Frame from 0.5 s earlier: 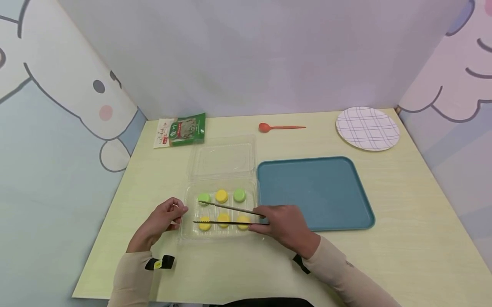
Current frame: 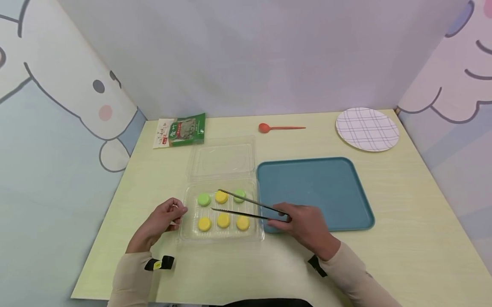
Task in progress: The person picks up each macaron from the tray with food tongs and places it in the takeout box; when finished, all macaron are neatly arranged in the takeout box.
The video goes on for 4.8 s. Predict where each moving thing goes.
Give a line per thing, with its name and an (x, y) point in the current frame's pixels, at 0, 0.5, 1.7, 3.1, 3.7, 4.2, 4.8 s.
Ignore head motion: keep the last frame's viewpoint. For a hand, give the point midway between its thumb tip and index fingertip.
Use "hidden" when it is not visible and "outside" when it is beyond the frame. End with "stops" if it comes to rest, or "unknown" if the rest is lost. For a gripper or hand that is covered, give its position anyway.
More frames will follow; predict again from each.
metal food tongs: (252, 209) (273, 202) (326, 193) (385, 192) (384, 199) (383, 199) (382, 205)
right hand: (270, 222) (292, 218) (344, 212) (399, 212) (397, 216) (387, 212) (288, 165)

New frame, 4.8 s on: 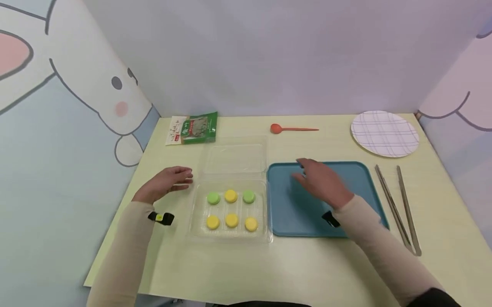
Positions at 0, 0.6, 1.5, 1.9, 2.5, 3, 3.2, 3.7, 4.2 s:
clear plastic hinged takeout box: (231, 194) (232, 194) (229, 176) (227, 181) (225, 187) (227, 190) stops
left hand: (189, 172) (200, 158) (189, 145) (184, 156) (182, 175) (186, 189) (185, 192) (185, 206) (186, 206)
right hand: (299, 167) (265, 154) (261, 131) (260, 152) (263, 179) (265, 193) (266, 198) (266, 212) (265, 213)

